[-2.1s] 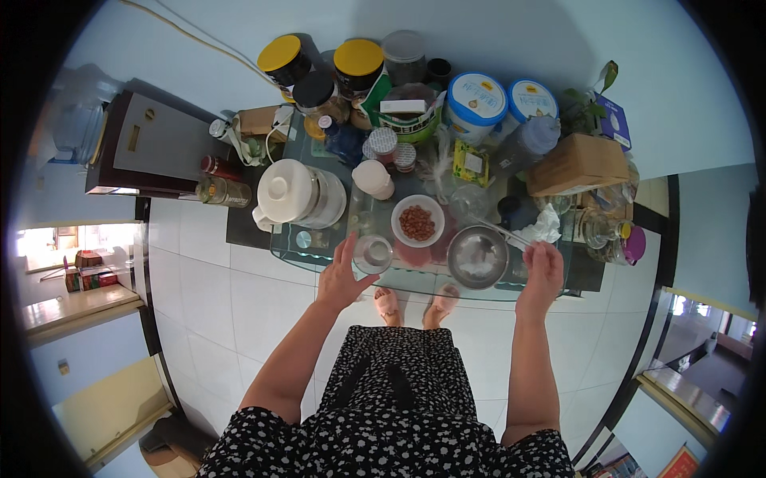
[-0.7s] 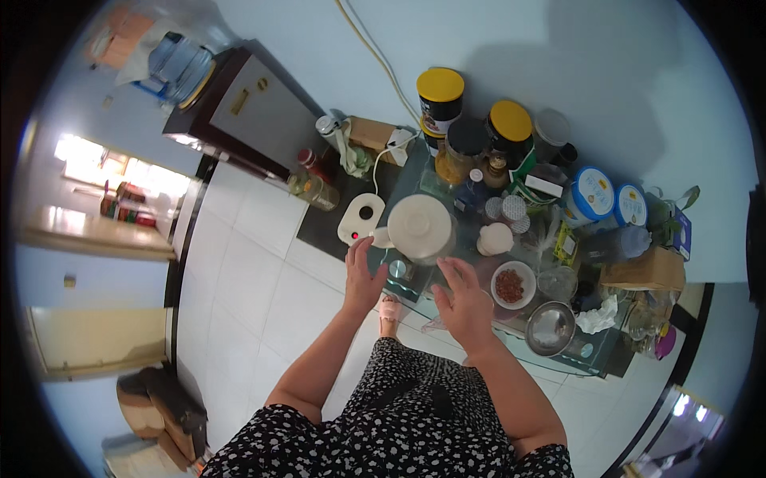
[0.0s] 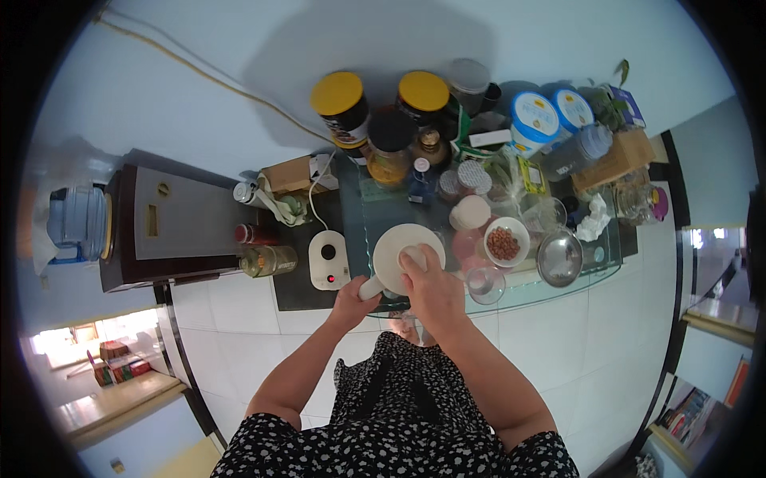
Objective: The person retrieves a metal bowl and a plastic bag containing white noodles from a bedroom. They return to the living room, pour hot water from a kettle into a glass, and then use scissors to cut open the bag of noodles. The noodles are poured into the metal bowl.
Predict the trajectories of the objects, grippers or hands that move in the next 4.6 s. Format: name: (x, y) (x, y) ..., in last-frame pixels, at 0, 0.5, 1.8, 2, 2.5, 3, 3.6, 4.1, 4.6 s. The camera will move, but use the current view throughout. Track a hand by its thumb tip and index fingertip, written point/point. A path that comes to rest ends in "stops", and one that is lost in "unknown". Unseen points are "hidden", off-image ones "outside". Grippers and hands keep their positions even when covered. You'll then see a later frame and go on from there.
glass kettle with white lid: (406, 257) (436, 298) (447, 290) (447, 289) (443, 290) (410, 250) (402, 243) (401, 249) (407, 251)
small plastic bag of white noodles: hidden hidden hidden hidden hidden (469, 363) (477, 334) (478, 323) (481, 333)
left hand: (379, 297)/(372, 287) (394, 325)/(387, 312) (411, 313)/(399, 292) (413, 312)/(397, 294) (400, 305)/(389, 289) (382, 278)/(375, 269) (381, 275)/(371, 270) (363, 286)/(351, 268) (475, 319)/(481, 308)
right hand: (406, 281)/(407, 257) (441, 340)/(460, 303) (432, 339)/(483, 298) (432, 338)/(483, 297) (442, 336)/(485, 298) (491, 333)/(485, 327) (507, 320)/(484, 314) (517, 308)/(492, 303) (518, 314)/(495, 314)

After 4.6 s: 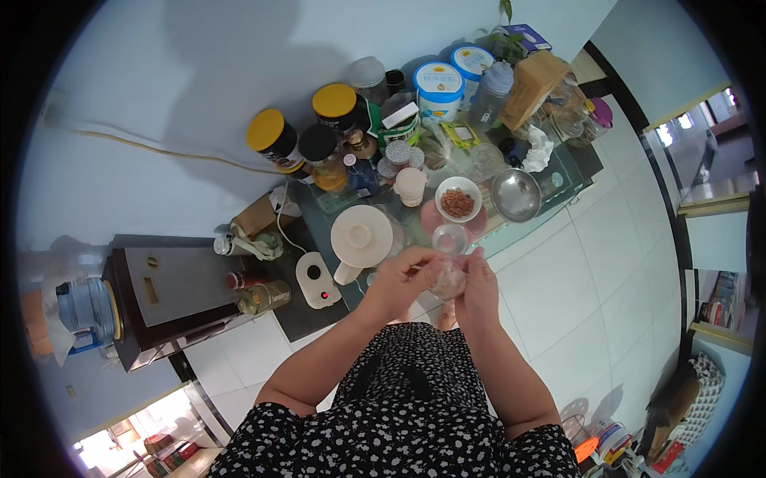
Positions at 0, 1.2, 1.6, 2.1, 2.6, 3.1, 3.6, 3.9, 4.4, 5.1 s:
clear drinking glass: (450, 239) (450, 239) (450, 239) (450, 239) (450, 239) (450, 239) (448, 238) (448, 231) (493, 223) (514, 213)
small plastic bag of white noodles: (448, 278) (480, 251) (493, 264) (452, 286) (479, 241) (532, 231) (523, 247) (518, 252) (533, 254) (551, 257)
left hand: (433, 265)/(438, 256) (482, 225)/(487, 217) (488, 261)/(488, 254) (446, 286)/(445, 276) (473, 247)/(470, 240) (466, 293)/(450, 282) (466, 255)/(427, 238) (464, 251)/(429, 231) (495, 252)/(471, 222) (504, 247)/(479, 209)
right hand: (477, 250)/(457, 259) (507, 242)/(504, 235) (502, 267)/(505, 255) (453, 278)/(453, 272) (487, 240)/(487, 237) (539, 227)/(538, 224) (535, 246)/(536, 245) (533, 250)/(534, 250) unknown

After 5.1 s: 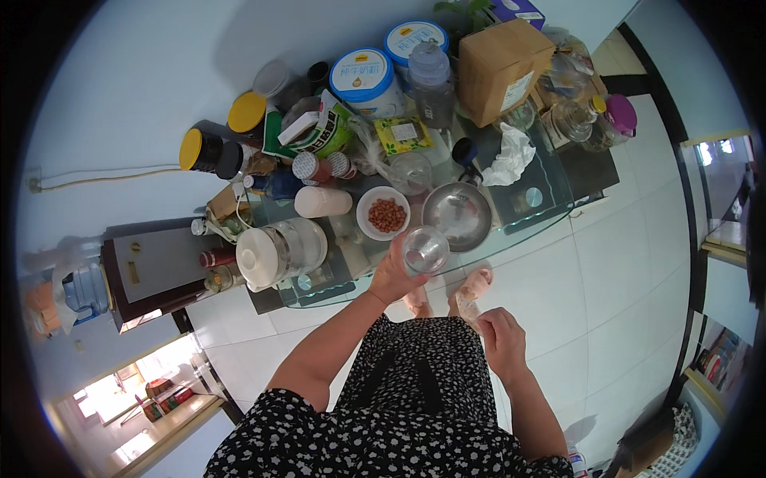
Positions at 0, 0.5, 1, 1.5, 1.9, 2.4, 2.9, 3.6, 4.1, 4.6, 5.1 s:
clear drinking glass: (425, 251) (426, 245) (427, 243) (428, 246) (431, 246) (433, 247) (431, 247) (421, 249) (401, 262) (406, 255) (399, 257)
small plastic bag of white noodles: (469, 312) (474, 300) (482, 288) (488, 287) (489, 290) (489, 291) (485, 293) (485, 287) (471, 297) (466, 307) (447, 299)
left hand: (430, 278)/(406, 229) (428, 271)/(405, 226) (428, 270)/(404, 227) (429, 272)/(406, 228) (430, 271)/(409, 227) (432, 273)/(410, 229) (431, 274)/(411, 230) (423, 276)/(407, 228) (409, 284)/(393, 245) (414, 274)/(396, 233) (399, 280)/(381, 240)
right hand: (481, 321)/(484, 320) (487, 312)/(489, 310) (490, 303)/(492, 302) (493, 304)/(496, 304) (495, 306)/(497, 305) (495, 306)/(498, 306) (492, 305)/(495, 304) (497, 301)/(499, 300) (490, 297)/(491, 298) (493, 286)/(489, 287) (466, 294)/(466, 293)

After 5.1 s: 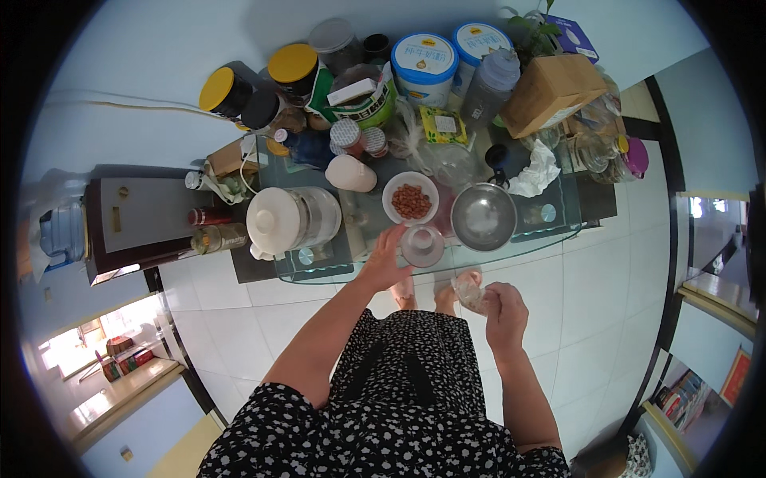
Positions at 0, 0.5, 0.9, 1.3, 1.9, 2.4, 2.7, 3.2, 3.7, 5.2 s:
small plastic bag of white noodles: (472, 294) (450, 312) (380, 276) (375, 251) (372, 254) (364, 260) (357, 264) (357, 265) (359, 266) (374, 262)
metal bowl: (483, 216) (483, 216) (483, 218) (488, 225) (504, 238) (484, 239) (475, 235) (472, 234) (468, 231) (514, 239)
left hand: (412, 268)/(402, 225) (433, 322)/(444, 298) (373, 275)/(381, 262) (369, 247)/(374, 236) (367, 249)/(373, 240) (356, 256)/(362, 244) (352, 259)/(359, 249) (350, 260)/(357, 251) (353, 261)/(358, 251) (352, 247)/(372, 239)
right hand: (491, 292)/(491, 290) (460, 297)/(464, 290) (488, 249)/(493, 237) (486, 258)/(483, 251) (504, 281)/(497, 262) (485, 283)/(492, 252) (478, 280)/(495, 244) (477, 278)/(498, 240) (475, 276)/(499, 235) (504, 276)/(507, 259)

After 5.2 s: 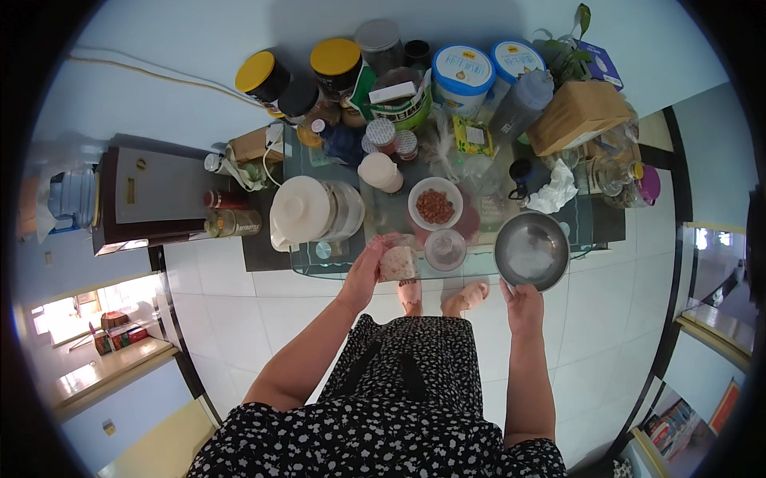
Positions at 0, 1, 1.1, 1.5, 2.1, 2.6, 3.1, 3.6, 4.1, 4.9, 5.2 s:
small plastic bag of white noodles: (397, 261) (483, 254) (500, 254) (503, 281) (501, 302) (496, 302) (472, 334) (448, 344) (441, 381) (484, 379) (520, 389)
metal bowl: (531, 252) (528, 234) stops
left hand: (378, 243)/(397, 238) (479, 262)/(483, 238) (497, 266)/(502, 238) (495, 278)/(503, 258) (497, 284)/(492, 278) (485, 292)/(486, 282) (473, 315)/(477, 307) (445, 333)/(445, 316) (442, 350)/(441, 339) (494, 364)/(492, 350) (515, 386)/(533, 364)
right hand: (518, 286)/(522, 271) (492, 272)/(500, 251) (499, 265)/(510, 242) (508, 277)/(514, 263) (511, 292)/(514, 286) (508, 291)/(511, 282) (485, 318)/(487, 307) (459, 334)/(462, 325) (457, 355)/(462, 354) (510, 366)/(527, 342) (530, 383)/(553, 364)

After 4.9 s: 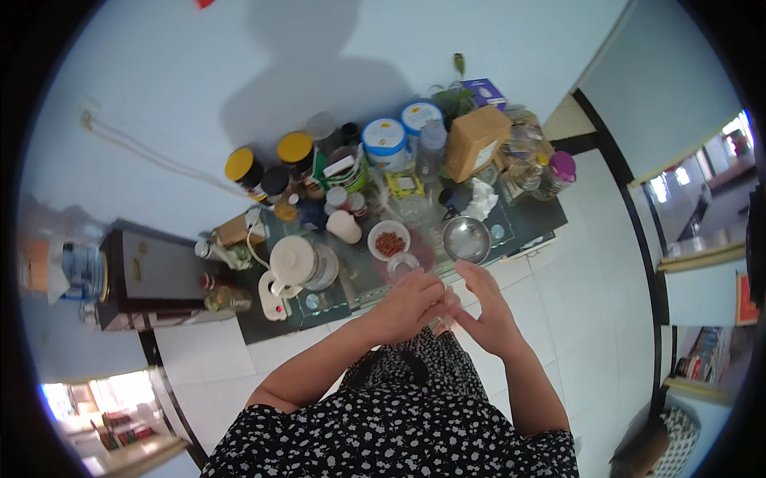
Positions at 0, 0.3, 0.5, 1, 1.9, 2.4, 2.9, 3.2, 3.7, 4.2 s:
small plastic bag of white noodles: (443, 320) (480, 328) (503, 350) (488, 434) outside (140, 464) (117, 437) (106, 432) (90, 413) (86, 407)
left hand: (444, 305)/(440, 298) (472, 323)/(482, 307) (496, 345)/(505, 338) (489, 428)/(495, 421) outside (141, 471)/(141, 464) (123, 455)/(124, 449) (108, 437)/(109, 435) (93, 424)/(94, 421) (86, 414)/(87, 412)
right hand: (454, 301)/(456, 278) (487, 321)/(497, 302) (499, 350)/(509, 337) (497, 422)/(498, 419) outside (137, 460)/(139, 461) (115, 439)/(118, 439) (100, 430)/(102, 428) (87, 411)/(89, 411) (84, 407)/(86, 405)

